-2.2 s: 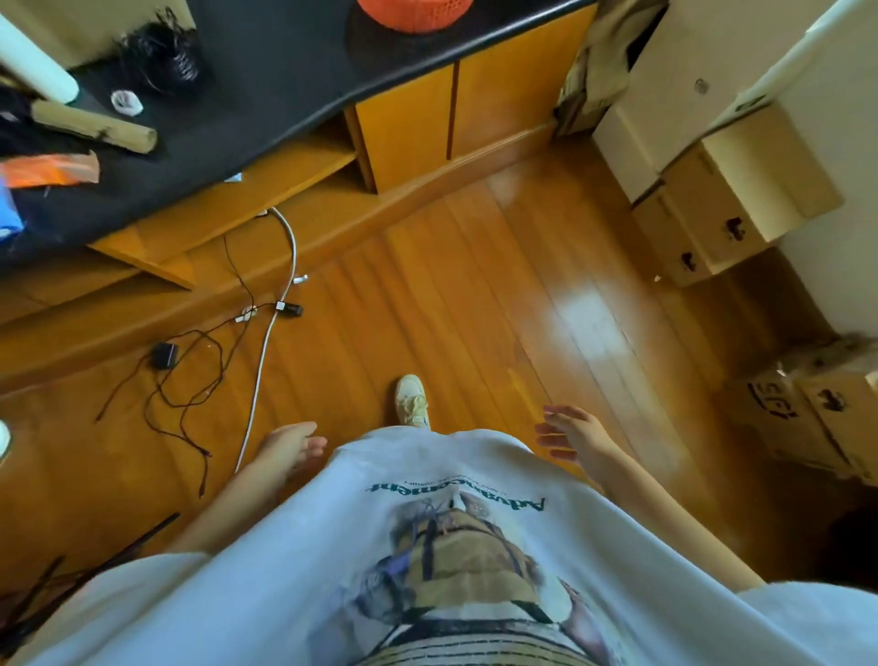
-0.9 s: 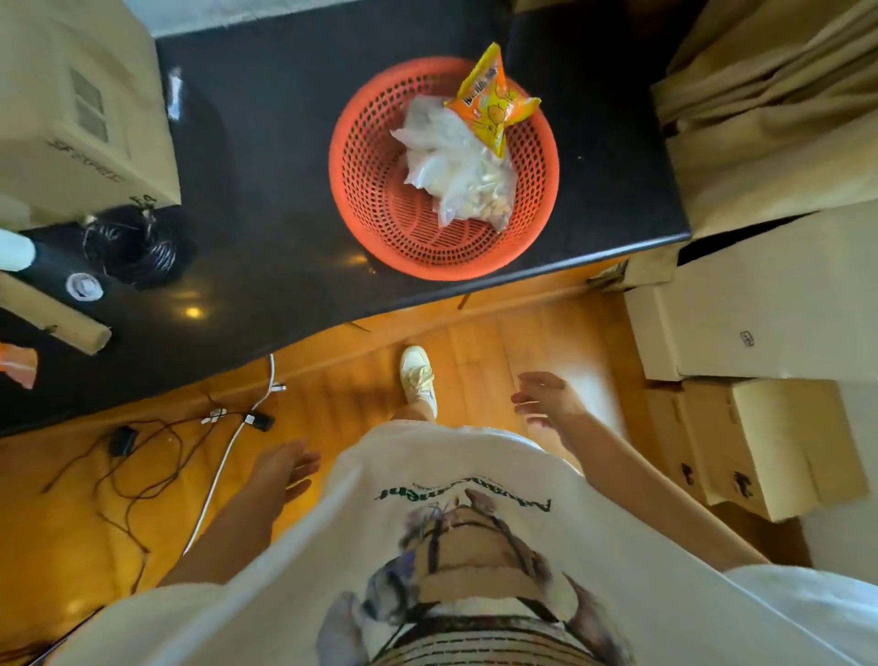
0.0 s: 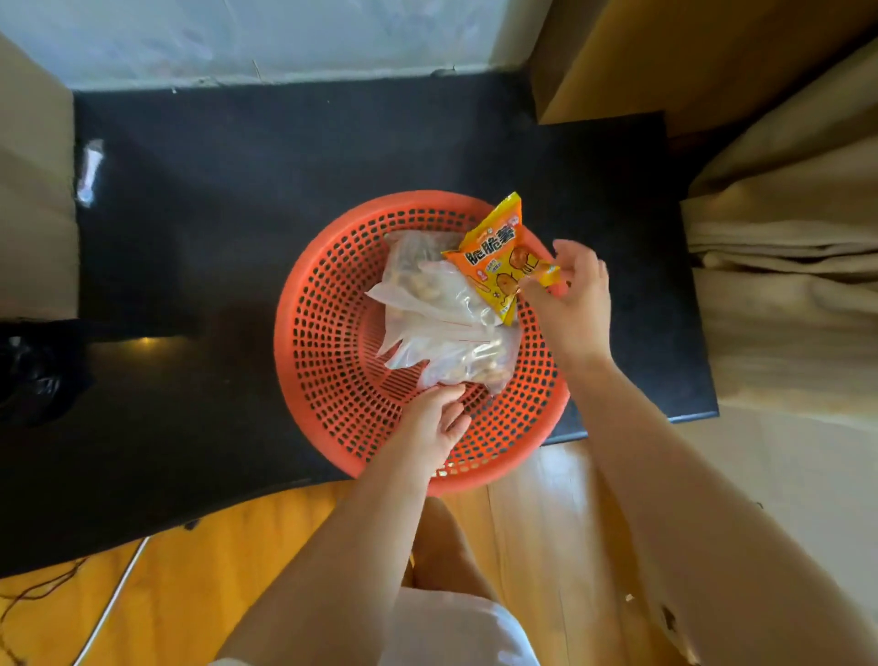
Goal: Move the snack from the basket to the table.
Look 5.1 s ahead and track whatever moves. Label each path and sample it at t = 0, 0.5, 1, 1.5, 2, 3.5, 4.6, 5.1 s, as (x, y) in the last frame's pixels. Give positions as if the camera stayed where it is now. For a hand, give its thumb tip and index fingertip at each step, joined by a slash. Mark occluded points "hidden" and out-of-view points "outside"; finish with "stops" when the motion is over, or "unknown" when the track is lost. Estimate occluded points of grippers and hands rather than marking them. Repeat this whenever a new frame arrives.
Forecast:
orange and yellow snack packet: (499, 257) (493, 266) (540, 334) outside outside hidden hidden hidden
clear zip bag of peanuts and seeds: (466, 353) (474, 353) (455, 401) (472, 610) outside hidden hidden hidden
left hand: (465, 393)/(471, 387) (497, 356)/(484, 360) (457, 394)/(457, 393) (489, 653)/(486, 617) outside unknown
right hand: (524, 282)/(547, 248) (476, 268)/(521, 223) (518, 333)/(572, 309) outside outside unknown

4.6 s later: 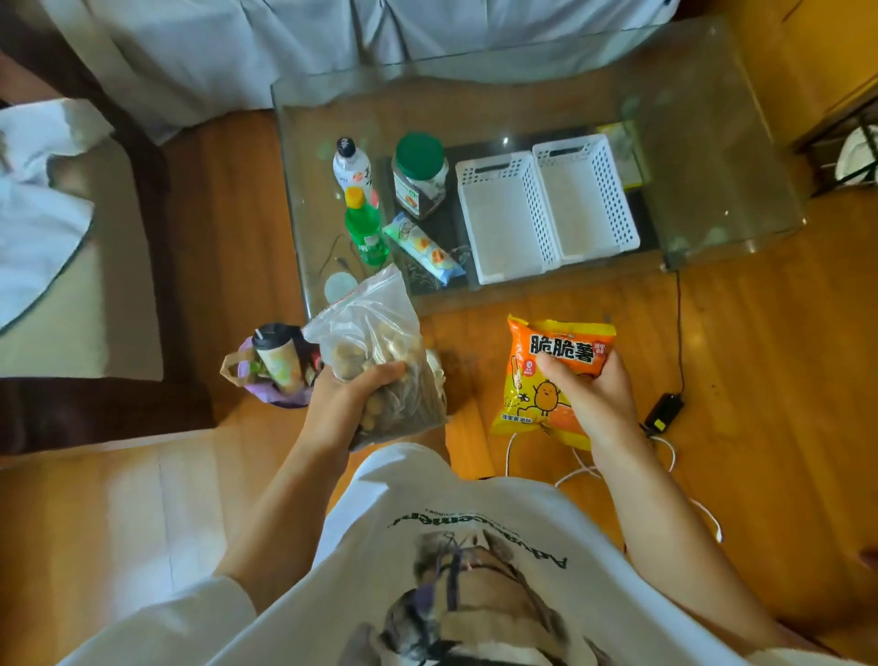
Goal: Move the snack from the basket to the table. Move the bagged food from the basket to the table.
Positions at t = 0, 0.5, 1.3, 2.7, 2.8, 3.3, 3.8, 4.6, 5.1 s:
orange and yellow snack packet: (554, 379) (543, 136) (498, 134) (486, 135) (486, 135) (486, 135) hidden hidden hidden
clear zip bag of peanuts and seeds: (380, 360) (408, 63) (433, 127) (435, 125) (435, 125) (435, 125) hidden hidden hidden
left hand: (402, 366)/(393, 346) (434, 94)/(422, 83) (449, 132)/(433, 143) (396, 184)/(395, 165) (361, 248)/(363, 234) outside/(333, 662) outside outside outside
right hand: (538, 357)/(565, 335) (530, 108)/(561, 103) (485, 121)/(503, 121) (429, 177)/(424, 177) (404, 209)/(401, 209) (282, 416)/(279, 420) (147, 586)/(145, 600) outside outside

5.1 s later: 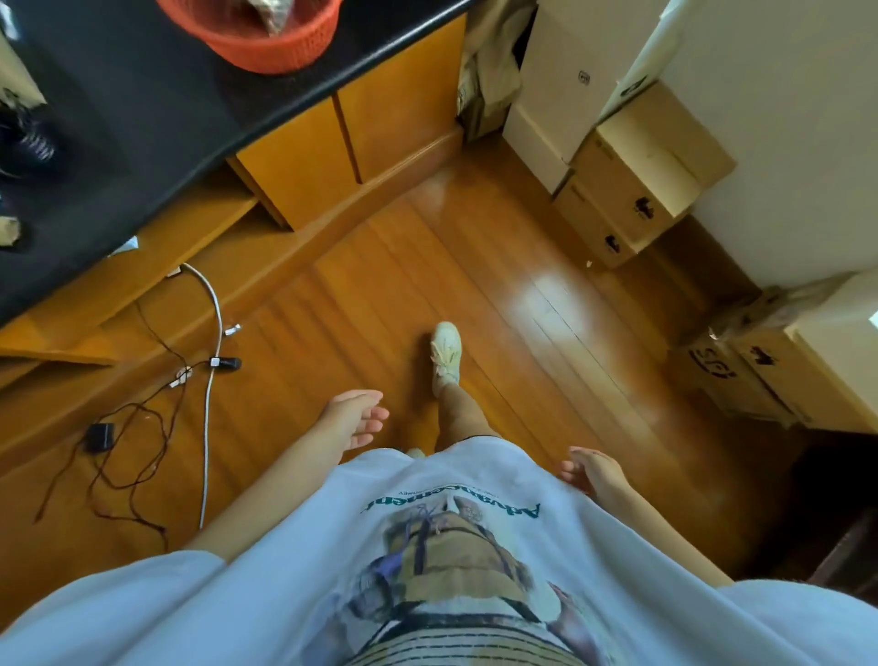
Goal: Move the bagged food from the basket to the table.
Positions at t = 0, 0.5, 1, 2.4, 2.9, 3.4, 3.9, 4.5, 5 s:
clear zip bag of peanuts and seeds: (272, 14) (272, 14) (272, 14) (272, 28) outside outside (307, 7) (404, 457) outside
clear zip bag of peanuts and seeds: hidden outside outside outside outside outside (360, 61) (331, 628) outside
left hand: (376, 395)/(383, 395) (297, 281)/(304, 286) (203, 217)/(218, 218) outside/(271, 4) outside outside outside (395, 492)/(404, 482) outside
right hand: (570, 455)/(568, 455) (504, 225)/(501, 224) (396, 107)/(393, 111) outside outside outside (328, 2)/(386, 66) (319, 593)/(342, 613) outside

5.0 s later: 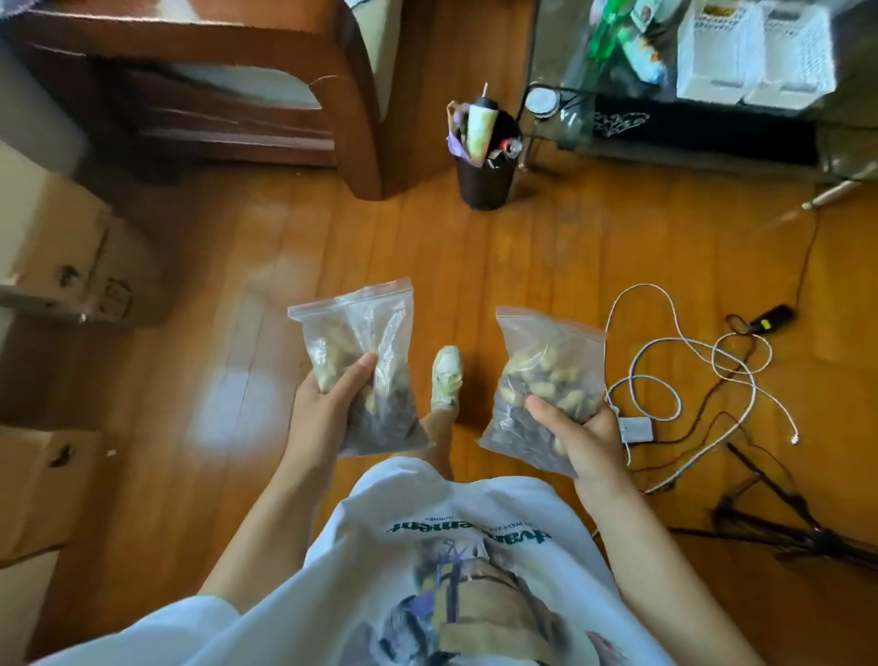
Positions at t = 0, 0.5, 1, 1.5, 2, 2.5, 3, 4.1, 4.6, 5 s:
clear zip bag of peanuts and seeds: (361, 368) (531, 91) (681, 43) outside outside outside outside outside stops
clear zip bag of peanuts and seeds: (545, 391) (667, 168) (816, 99) outside outside outside outside (820, 7) stops
left hand: (376, 357)/(376, 355) (539, 99)/(541, 99) (679, 43)/(681, 54) outside outside outside outside outside outside (761, 75)/(760, 73)
right hand: (525, 402)/(536, 381) (642, 187)/(654, 180) (783, 121)/(798, 113) outside outside outside outside outside/(833, 5) outside outside

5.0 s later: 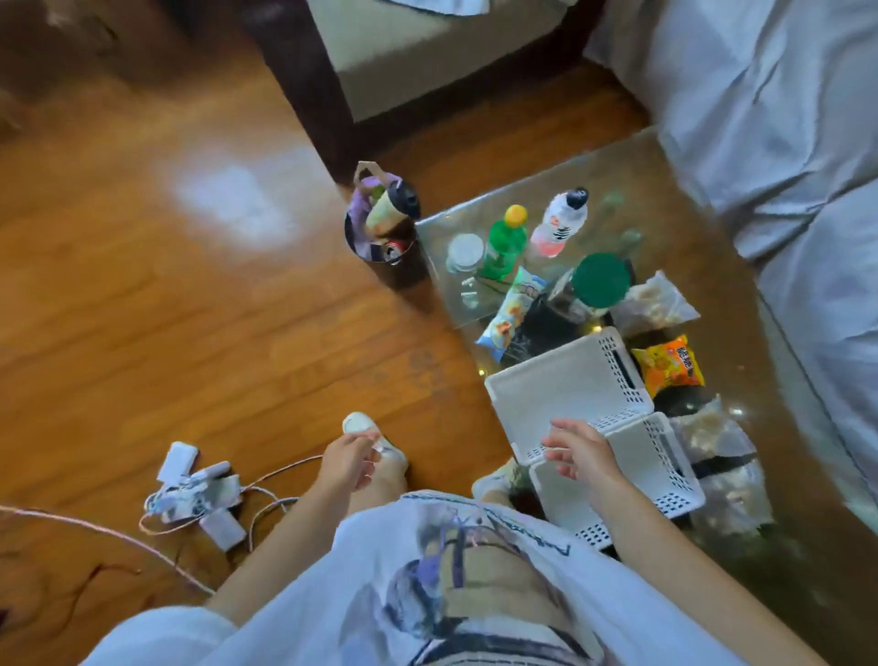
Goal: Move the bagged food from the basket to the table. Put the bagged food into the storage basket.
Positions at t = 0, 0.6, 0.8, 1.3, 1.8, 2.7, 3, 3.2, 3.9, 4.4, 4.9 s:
left hand: (374, 441)/(382, 438) (134, 425)/(146, 432) (101, 383)/(114, 386) outside outside outside outside outside outside outside outside
right hand: (551, 437)/(550, 423) (348, 353)/(354, 351) (306, 318)/(317, 319) (69, 210)/(84, 216) outside outside outside outside outside outside outside

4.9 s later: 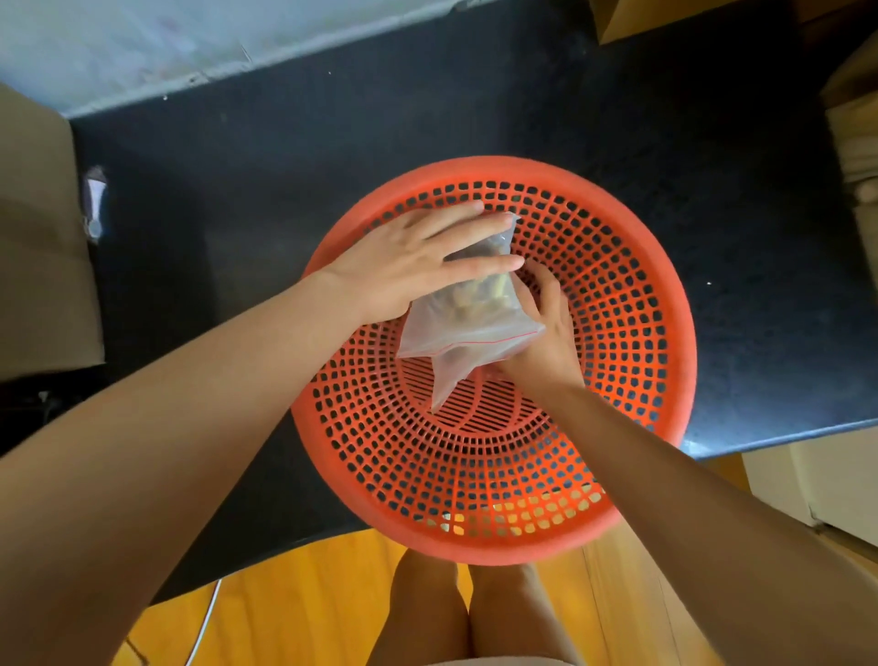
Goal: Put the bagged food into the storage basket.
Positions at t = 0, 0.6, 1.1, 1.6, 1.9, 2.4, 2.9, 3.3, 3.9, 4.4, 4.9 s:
clear zip bag of peanuts and seeds: (469, 293) (461, 295) (439, 346) outside outside outside outside outside outside outside outside
clear zip bag of mostly dark seeds: (464, 360) (483, 344) (872, 628) hidden hidden hidden hidden hidden hidden hidden hidden
left hand: (405, 262)/(515, 250) (433, 287)/(483, 258) (428, 424)/(456, 348) unknown
right hand: (470, 337)/(500, 265) (478, 325)/(481, 289) (681, 535)/(678, 494) unknown

